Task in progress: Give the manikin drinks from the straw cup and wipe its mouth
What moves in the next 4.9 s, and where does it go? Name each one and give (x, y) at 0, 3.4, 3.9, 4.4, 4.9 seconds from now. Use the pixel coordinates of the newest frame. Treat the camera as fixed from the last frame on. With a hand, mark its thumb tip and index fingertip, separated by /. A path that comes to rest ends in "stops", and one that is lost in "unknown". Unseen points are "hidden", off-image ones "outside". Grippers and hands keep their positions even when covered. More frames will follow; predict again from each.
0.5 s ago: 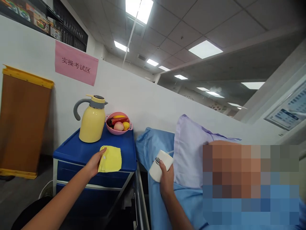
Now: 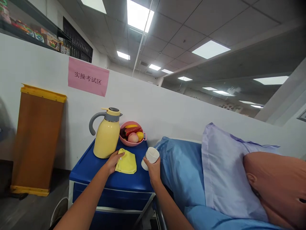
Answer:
white cup with straw: (150, 158) (145, 158) (144, 155) (144, 155) (144, 172)

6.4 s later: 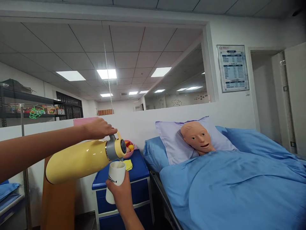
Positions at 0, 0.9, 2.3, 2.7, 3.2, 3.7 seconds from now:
white cup with straw: (115, 181) (114, 187) (114, 191) (113, 192) (112, 197) (124, 175)
yellow thermos jug: (85, 160) (81, 162) (81, 166) (81, 166) (85, 175) (107, 164)
left hand: (107, 130)/(112, 132) (111, 137)/(112, 141) (113, 143)/(115, 146) (112, 144)/(114, 147) (112, 152)/(114, 155) (99, 145)/(103, 140)
right hand: (108, 182)/(116, 173) (106, 186)/(115, 176) (106, 192)/(115, 179) (106, 191)/(114, 179) (106, 197)/(114, 183) (120, 178)/(126, 171)

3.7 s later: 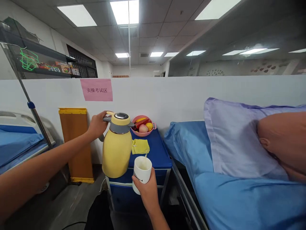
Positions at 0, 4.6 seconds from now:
white cup with straw: (142, 174) (156, 141)
yellow thermos jug: (117, 147) (117, 134)
right hand: (134, 175)/(144, 165) (172, 195)/(173, 188)

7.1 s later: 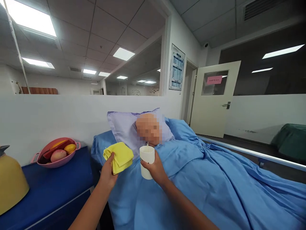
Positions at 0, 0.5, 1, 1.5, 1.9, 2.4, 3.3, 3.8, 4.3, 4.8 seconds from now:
yellow cloth: (119, 157) (142, 151) (145, 156) (145, 160) (147, 168) (143, 168) (144, 135) (140, 139) (140, 140) (147, 131)
white cup with straw: (147, 162) (163, 157) (163, 158) (163, 159) (164, 158) (163, 159) (164, 159) (164, 159) (163, 159) (169, 156)
left hand: (115, 154)/(117, 150) (138, 146)/(139, 144) (143, 151)/(144, 148) (143, 156)/(141, 152) (145, 166)/(142, 162) (143, 167)/(140, 164) (145, 134)/(143, 132) (141, 138)/(138, 134) (141, 140)/(138, 136) (151, 136)/(147, 130)
right hand: (141, 162)/(146, 152) (157, 155)/(159, 147) (159, 156)/(159, 149) (159, 157)/(158, 149) (160, 155)/(159, 149) (160, 156)/(159, 150) (160, 156)/(160, 149) (160, 156)/(160, 149) (160, 157)/(160, 150) (164, 154)/(169, 150)

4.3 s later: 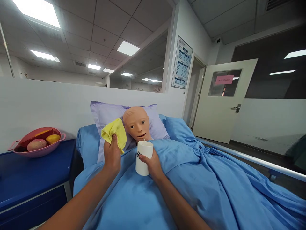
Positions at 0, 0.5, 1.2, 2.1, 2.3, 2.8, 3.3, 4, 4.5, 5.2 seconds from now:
yellow cloth: (115, 133) (125, 122) (142, 134) (141, 138) (139, 137) (142, 135) (142, 135) (129, 147) (122, 155) (122, 161)
white cup with straw: (144, 158) (151, 155) (154, 154) (154, 154) (154, 154) (154, 154) (153, 155) (147, 157) (143, 159) (141, 160)
left hand: (115, 132)/(115, 129) (128, 128)/(127, 121) (146, 143)/(152, 138) (146, 147)/(151, 142) (145, 147)/(151, 143) (149, 146)/(153, 141) (148, 142)/(154, 138) (122, 138)/(123, 137) (116, 149)/(119, 145) (119, 155)/(125, 152)
right hand: (139, 155)/(143, 147) (145, 151)/(153, 147) (150, 148)/(157, 145) (150, 148)/(158, 145) (150, 149)/(157, 145) (149, 148)/(157, 145) (149, 149)/(156, 145) (140, 155)/(148, 147) (136, 157)/(143, 148) (135, 156)/(141, 148)

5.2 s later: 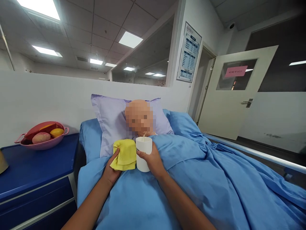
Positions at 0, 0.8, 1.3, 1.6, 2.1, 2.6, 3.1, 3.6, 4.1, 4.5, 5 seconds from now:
yellow cloth: (124, 155) (125, 155) (125, 155) (126, 155) (125, 155) (125, 155) (126, 155) (123, 137) (144, 123) (142, 131) (142, 130)
white cup with straw: (143, 154) (146, 152) (147, 152) (148, 150) (147, 151) (146, 152) (147, 151) (149, 152) (155, 149) stops
left hand: (121, 149)/(127, 146) (121, 150)/(128, 147) (121, 150)/(127, 147) (121, 150)/(127, 147) (121, 150)/(127, 147) (121, 150)/(127, 147) (121, 150)/(127, 147) (118, 131)/(119, 129) (150, 134)/(154, 129) (145, 143)/(148, 137) (149, 138)/(153, 133)
right hand: (137, 150)/(144, 143) (142, 145)/(145, 140) (144, 144)/(146, 141) (145, 143)/(147, 140) (144, 144)/(146, 140) (142, 146)/(145, 141) (144, 144)/(146, 140) (144, 146)/(151, 141) (151, 144)/(159, 139) stops

